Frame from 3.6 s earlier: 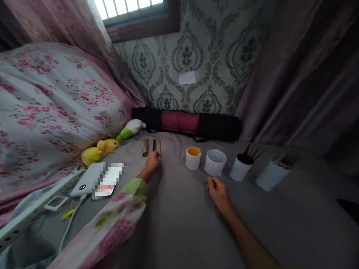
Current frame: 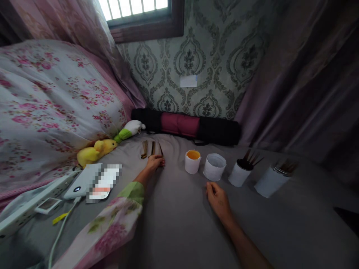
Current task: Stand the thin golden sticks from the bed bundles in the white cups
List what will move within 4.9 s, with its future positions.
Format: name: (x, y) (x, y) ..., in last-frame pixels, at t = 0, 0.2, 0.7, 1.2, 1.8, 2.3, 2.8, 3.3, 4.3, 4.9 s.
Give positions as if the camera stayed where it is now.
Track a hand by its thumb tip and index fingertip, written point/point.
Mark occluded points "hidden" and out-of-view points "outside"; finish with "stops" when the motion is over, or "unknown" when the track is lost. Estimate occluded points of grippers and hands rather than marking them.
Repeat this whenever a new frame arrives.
thin golden stick with bent tip: (161, 150) (162, 152) (165, 153) (168, 157) (172, 163) (175, 167) (177, 163) (185, 159) (202, 180) (210, 184)
left hand: (164, 159)/(163, 156) (164, 155)/(165, 155) (169, 163)/(169, 160) (172, 165)/(173, 163) (178, 174)/(178, 170) (184, 179)/(184, 175) (185, 180)/(186, 176) (185, 183)/(188, 178) (190, 190)/(196, 184) (193, 193)/(198, 187)
right hand: (208, 184)/(206, 191) (208, 184)/(206, 191) (208, 183)/(206, 190) (208, 184)/(206, 190) (208, 184)/(205, 189) (208, 184)/(205, 188) (208, 184)/(204, 188) (208, 184)/(204, 188) (209, 185)/(205, 184) (208, 184)/(205, 181)

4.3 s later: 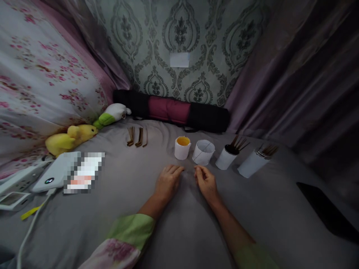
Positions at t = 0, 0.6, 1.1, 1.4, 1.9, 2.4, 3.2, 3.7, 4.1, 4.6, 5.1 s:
thin golden stick with bent tip: (191, 165) (199, 168) (205, 166) (205, 166) (206, 166) (206, 166) (204, 167) (205, 167) (204, 168) (202, 172) (206, 172)
left hand: (179, 175)/(186, 169) (183, 177)/(187, 172) (183, 177)/(188, 172) (182, 176)/(188, 171) (181, 173)/(185, 169) (183, 170)/(184, 170) (185, 174)/(189, 175) (186, 180)/(191, 177) stops
right hand: (198, 169)/(194, 168) (197, 169)/(194, 166) (198, 168)/(194, 168) (199, 167)/(194, 168) (200, 167)/(196, 168) (202, 167)/(197, 168) (201, 169)/(196, 169) (200, 170)/(196, 171) (201, 169)/(197, 171) (210, 166)/(205, 168) (221, 164)/(214, 165)

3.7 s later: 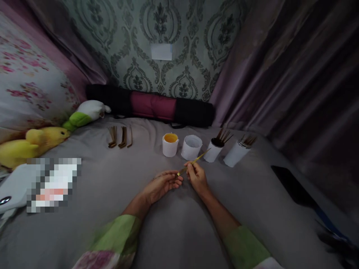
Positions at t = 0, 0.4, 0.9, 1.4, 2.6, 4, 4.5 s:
thin golden stick with bent tip: (194, 161) (193, 163) (191, 167) (195, 167) (198, 167) (240, 136) (233, 138)
right hand: (190, 165)/(185, 166) (190, 164)/(186, 166) (198, 160)/(194, 163) (208, 157)/(202, 159) (221, 154)/(216, 156) (277, 121)/(266, 124) (262, 122)/(252, 125)

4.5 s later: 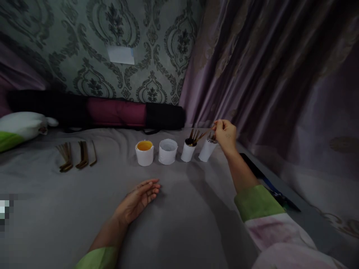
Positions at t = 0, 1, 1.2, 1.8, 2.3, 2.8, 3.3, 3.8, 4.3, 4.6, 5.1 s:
right hand: (219, 120)/(214, 123) (205, 131)/(201, 134) (204, 132)/(200, 135) (203, 134)/(198, 137) (204, 134)/(199, 137) (207, 133)/(202, 136) (210, 132)/(205, 134) (203, 138)/(198, 141) (177, 158)/(174, 162) (165, 165)/(164, 171) (165, 167)/(163, 172)

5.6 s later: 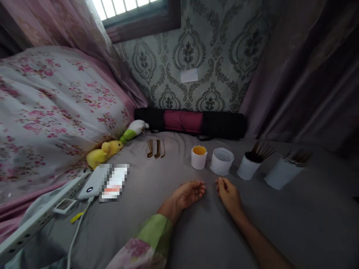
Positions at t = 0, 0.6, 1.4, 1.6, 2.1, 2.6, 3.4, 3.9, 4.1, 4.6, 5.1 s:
left hand: (201, 184)/(204, 183) (187, 168)/(188, 167) (171, 158)/(171, 158) (168, 158)/(168, 156) (161, 156)/(163, 154) (161, 155)/(163, 154) (162, 156)/(164, 155) stops

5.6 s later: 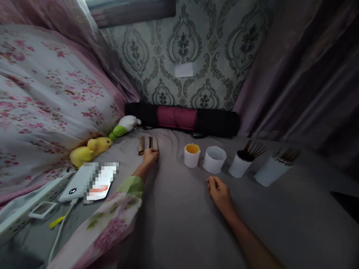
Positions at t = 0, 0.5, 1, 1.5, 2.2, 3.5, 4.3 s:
thin golden stick with bent tip: (158, 145) (159, 146) (160, 148) (162, 151) (164, 154) (170, 164) (175, 162)
left hand: (158, 153)/(159, 152) (160, 154)/(159, 152) (162, 156)/(163, 153) (166, 160)/(166, 157) (170, 166)/(170, 160) (177, 181)/(177, 174) (179, 183)/(181, 177)

